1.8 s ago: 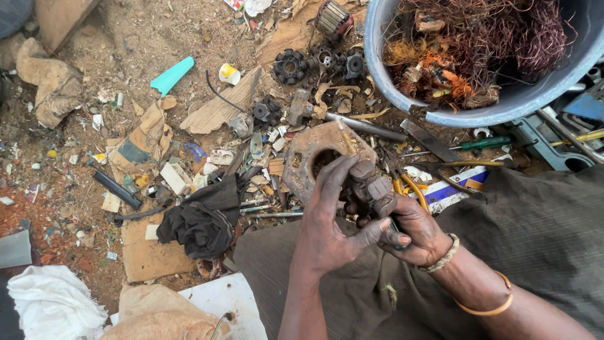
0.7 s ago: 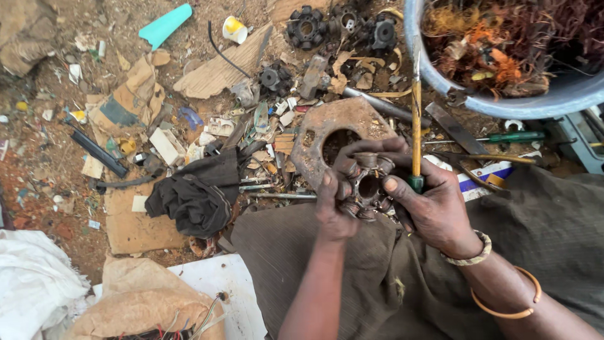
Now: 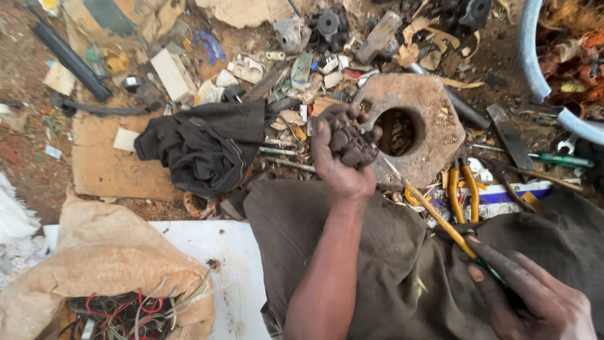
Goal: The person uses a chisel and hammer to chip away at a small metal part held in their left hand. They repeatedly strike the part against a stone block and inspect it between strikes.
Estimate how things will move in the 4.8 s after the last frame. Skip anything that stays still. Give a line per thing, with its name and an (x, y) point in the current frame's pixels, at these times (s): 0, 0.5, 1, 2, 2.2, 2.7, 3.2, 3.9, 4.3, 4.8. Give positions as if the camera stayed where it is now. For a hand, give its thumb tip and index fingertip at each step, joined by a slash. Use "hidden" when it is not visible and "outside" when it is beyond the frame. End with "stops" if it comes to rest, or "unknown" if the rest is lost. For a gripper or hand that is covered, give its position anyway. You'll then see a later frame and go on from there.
dark metal stator with copper windings: (351, 142) (343, 147) (339, 147) (329, 145) (329, 145) (330, 147) (327, 152) (319, 155) (324, 156) (334, 148)
flat screwdriver with yellow shaft and green handle: (449, 229) (441, 232) (435, 229) (396, 234) (392, 231) (393, 227) (390, 233) (385, 230) (382, 229) (399, 219)
left hand: (320, 122)/(340, 106) (308, 124)/(322, 113) (298, 132)/(321, 109) (289, 128)/(299, 119) (289, 128)/(298, 118) (288, 126)/(300, 120) (286, 132)/(299, 129) (275, 126)/(292, 125) (280, 132)/(298, 133) (284, 127)/(313, 123)
right hand: (473, 272)/(480, 243) (469, 277)/(461, 252) (461, 273)/(468, 257) (402, 280)/(412, 245) (402, 279)/(410, 245) (413, 279)/(416, 243) (409, 275)/(408, 244) (403, 274)/(405, 239) (398, 271)/(397, 238) (418, 255)/(413, 222)

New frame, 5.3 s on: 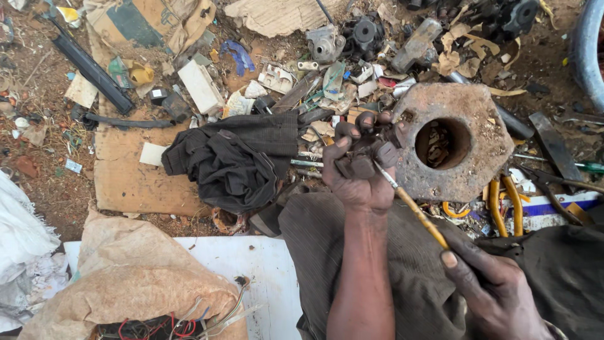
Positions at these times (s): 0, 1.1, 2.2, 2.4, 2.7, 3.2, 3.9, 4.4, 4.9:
dark metal stator with copper windings: (367, 156) (377, 154) (370, 154) (370, 154) (367, 160) (367, 162) (370, 163) (360, 145) (305, 186)
flat screwdriver with yellow shaft and green handle: (427, 225) (442, 229) (432, 217) (451, 214) (442, 231) (430, 233) (422, 233) (443, 227) (430, 135)
left hand: (336, 130)/(349, 122) (352, 130)/(355, 121) (343, 134)/(347, 125) (342, 134)/(347, 125) (334, 138)/(341, 130) (335, 146)/(340, 138) (341, 147)/(353, 144) (330, 134)/(344, 129) (270, 191)/(280, 180)
right hand: (450, 260)/(438, 242) (478, 269)/(458, 238) (453, 258)/(459, 234) (469, 255)/(482, 234) (463, 277)/(471, 251) (456, 273)/(460, 244) (452, 267)/(438, 267) (463, 245)/(454, 242) (405, 163)/(409, 118)

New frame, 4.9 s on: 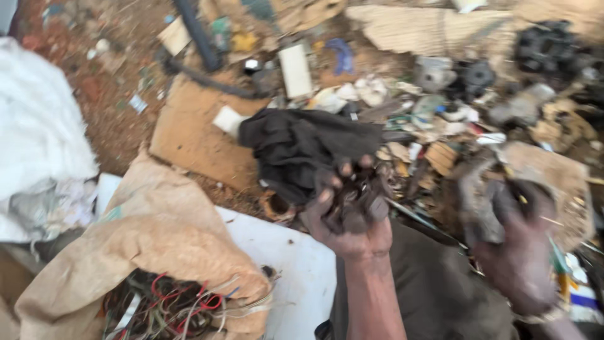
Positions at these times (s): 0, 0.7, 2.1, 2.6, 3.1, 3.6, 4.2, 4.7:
dark metal stator with copper windings: (355, 200) (311, 204) (378, 164) (378, 174) (376, 184) (377, 188) (392, 184) (389, 180)
flat screwdriver with yellow shaft and green handle: (514, 194) (506, 198) outside (455, 276) (437, 279) (434, 278) (442, 275) (428, 269)
crumpled black cloth: (304, 151) (298, 137) (303, 138) stops
left hand: (318, 193)/(331, 185) (277, 205)/(288, 193) (348, 128)/(370, 121) (351, 156)/(363, 148) (348, 173)/(357, 163) (347, 176)/(355, 165) (364, 160)/(371, 154) (364, 160)/(373, 157)
right hand: (450, 210)/(472, 168) (330, 115)/(351, 125) (484, 79)/(464, 53) (464, 332)/(476, 300) (458, 338)/(466, 305) (456, 336)/(460, 303) (451, 316)/(462, 289) (438, 306)/(438, 286)

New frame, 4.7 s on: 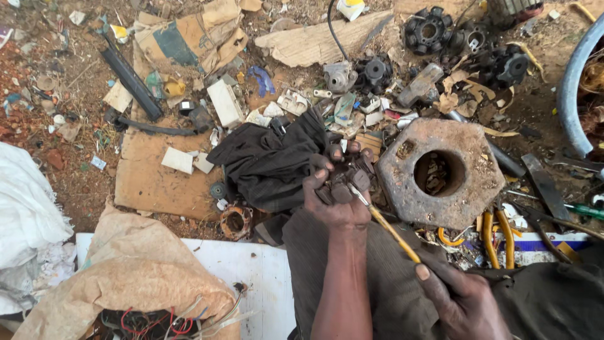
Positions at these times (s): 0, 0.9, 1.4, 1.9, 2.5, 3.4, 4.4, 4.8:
dark metal stator with copper windings: (343, 179) (346, 186) (347, 186) (350, 185) (347, 183) (346, 175) (356, 181) (352, 186)
flat screwdriver with yellow shaft and green handle: (403, 246) (420, 262) (410, 260) (409, 249) (399, 248) (389, 240) (435, 229) (420, 256)
left hand: (320, 168)/(327, 164) (319, 175)/(326, 169) (321, 176)/(327, 171) (326, 171)/(334, 167) (320, 165)/(332, 166) (318, 157)/(331, 159) (332, 166)/(342, 163) (327, 168)/(334, 163)
right hand: (423, 276)/(421, 259) (440, 288)/(446, 275) (429, 288)/(436, 272) (431, 285)/(436, 268) (421, 285)/(410, 276) (408, 276)/(398, 269) (438, 260)/(437, 245) (435, 278)/(445, 262)

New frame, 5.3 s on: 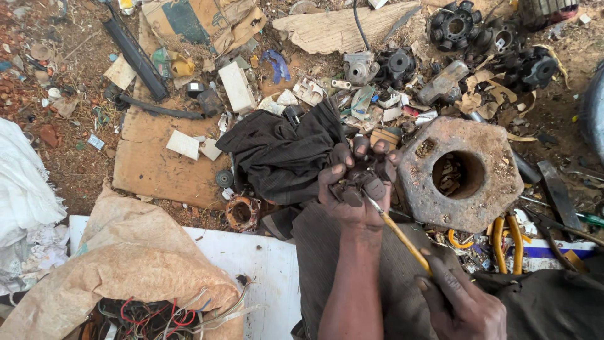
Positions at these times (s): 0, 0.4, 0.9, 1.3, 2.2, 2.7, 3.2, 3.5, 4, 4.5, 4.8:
dark metal stator with copper windings: (362, 180) (363, 181) (366, 179) (369, 174) (359, 173) (361, 170) (373, 176) (380, 187) (388, 191) (392, 190) (396, 196)
flat screwdriver with yellow shaft and green handle: (413, 252) (408, 249) (406, 246) (414, 237) (410, 235) (392, 231) (462, 204) (477, 213) (417, 220) (480, 211) (448, 178)
left hand: (335, 163)/(344, 160) (339, 164)/(346, 161) (339, 160)/(350, 159) (343, 159)/(350, 156) (334, 161)/(344, 159) (338, 158)/(349, 158) (355, 162)/(366, 160) (355, 173)/(365, 167) (362, 177)/(371, 171) (365, 181)/(371, 175) (376, 189)/(379, 182)
right hand: (423, 282)/(433, 257) (426, 287)/(415, 277) (422, 282)/(415, 269) (427, 271)/(422, 257) (429, 269)/(420, 267) (404, 260)/(400, 253) (460, 223)/(459, 215) (429, 234)/(449, 228) (408, 224)/(418, 211) (435, 231)/(456, 208) (422, 223)/(435, 183)

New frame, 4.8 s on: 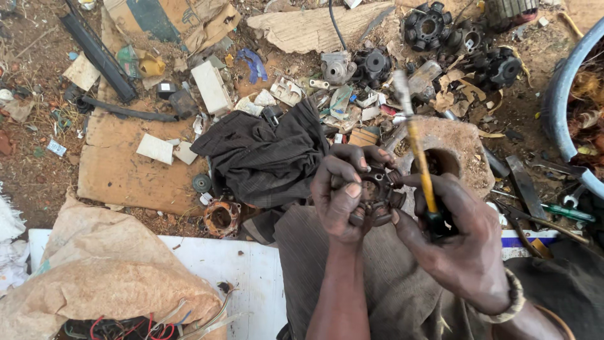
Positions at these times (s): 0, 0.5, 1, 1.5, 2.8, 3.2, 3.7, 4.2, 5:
dark metal stator with copper windings: (374, 195) (373, 196) (364, 185) (379, 185) (494, 200) (509, 234) (535, 271) (511, 220) (436, 189)
flat screwdriver with yellow shaft and green handle: (423, 175) (386, 180) (444, 190) (413, 189) (583, 205) outside outside (595, 220) (490, 186)
left hand: (353, 188)/(356, 181) (354, 190)/(355, 183) (339, 173)/(348, 170) (334, 160)/(362, 167) (427, 171)/(499, 178) (476, 223)/(508, 202) outside/(589, 258) (513, 275)/(551, 237) (444, 217)/(448, 175)
right hand: (400, 220)/(410, 179) (402, 215)/(406, 190) (411, 216)/(414, 205) (392, 217)/(385, 209) (514, 238)/(537, 199) (520, 258)/(544, 225) (535, 272)/(553, 237) (527, 218)/(550, 207) (463, 199)/(481, 173)

